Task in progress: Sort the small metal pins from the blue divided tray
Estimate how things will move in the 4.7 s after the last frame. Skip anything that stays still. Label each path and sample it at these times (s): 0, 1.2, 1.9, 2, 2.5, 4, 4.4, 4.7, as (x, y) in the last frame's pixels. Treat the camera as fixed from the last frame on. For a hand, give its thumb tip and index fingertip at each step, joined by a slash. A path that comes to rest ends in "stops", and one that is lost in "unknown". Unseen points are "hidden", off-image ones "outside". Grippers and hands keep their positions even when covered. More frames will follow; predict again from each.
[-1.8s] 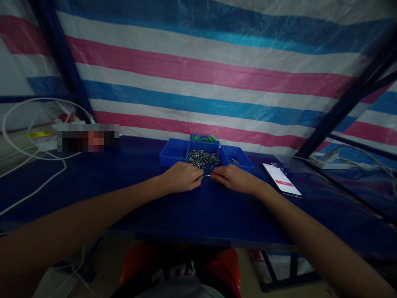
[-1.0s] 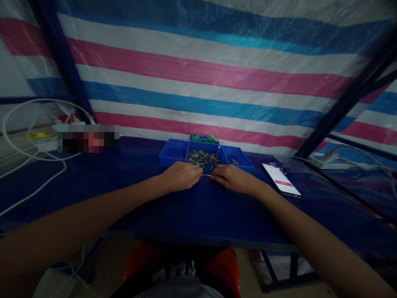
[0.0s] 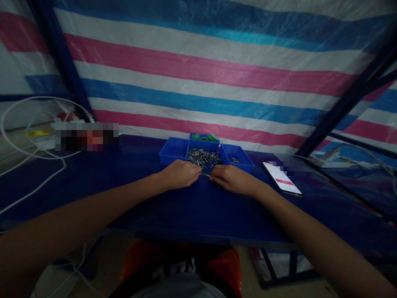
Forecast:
left hand: (199, 175)/(196, 174) (200, 179)/(197, 179) (204, 178)/(202, 178) (205, 179)/(203, 178) (206, 179)/(204, 177) (202, 177)/(197, 177) stops

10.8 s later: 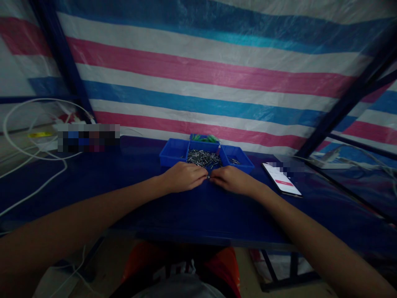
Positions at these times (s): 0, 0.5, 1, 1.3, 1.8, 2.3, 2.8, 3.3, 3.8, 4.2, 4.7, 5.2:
left hand: (205, 178)/(203, 176) (205, 184)/(206, 182) (201, 179)/(201, 179) (201, 177)/(201, 176) (199, 178)/(196, 177) stops
right hand: (212, 180)/(212, 184) (210, 183)/(211, 186) (211, 176)/(209, 176) (214, 172)/(211, 173) (231, 157)/(229, 152) (209, 180)/(204, 171) (207, 179)/(203, 173) (205, 179)/(201, 172) (208, 181)/(205, 180) (209, 185)/(206, 186) (209, 186)/(208, 186) (208, 189)/(202, 184)

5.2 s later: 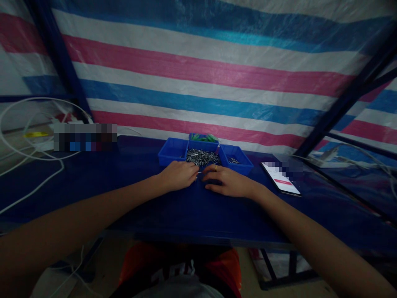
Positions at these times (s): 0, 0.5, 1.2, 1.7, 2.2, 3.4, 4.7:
left hand: (198, 173)/(194, 175) (197, 173)/(193, 175) (198, 173)/(195, 176) (201, 175)/(198, 178) (199, 171)/(196, 174) (199, 174)/(197, 176) (203, 179)/(203, 178)
right hand: (207, 188)/(201, 184) (206, 192)/(198, 188) (205, 196)/(197, 191) (203, 197)/(194, 189) (205, 186)/(200, 177) (211, 176)/(212, 180) (209, 180)/(207, 184)

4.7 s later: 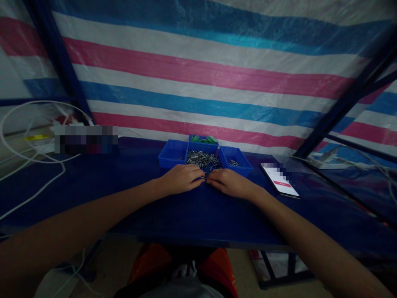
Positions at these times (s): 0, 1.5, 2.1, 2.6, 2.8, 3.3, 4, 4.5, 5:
left hand: (203, 181)/(202, 180) (202, 184)/(196, 182) (200, 177)/(197, 177) (203, 181)/(203, 179) (200, 178)/(200, 177) (198, 178)/(196, 179) (204, 181)/(204, 179) (199, 180)/(198, 180) (197, 177)/(194, 178)

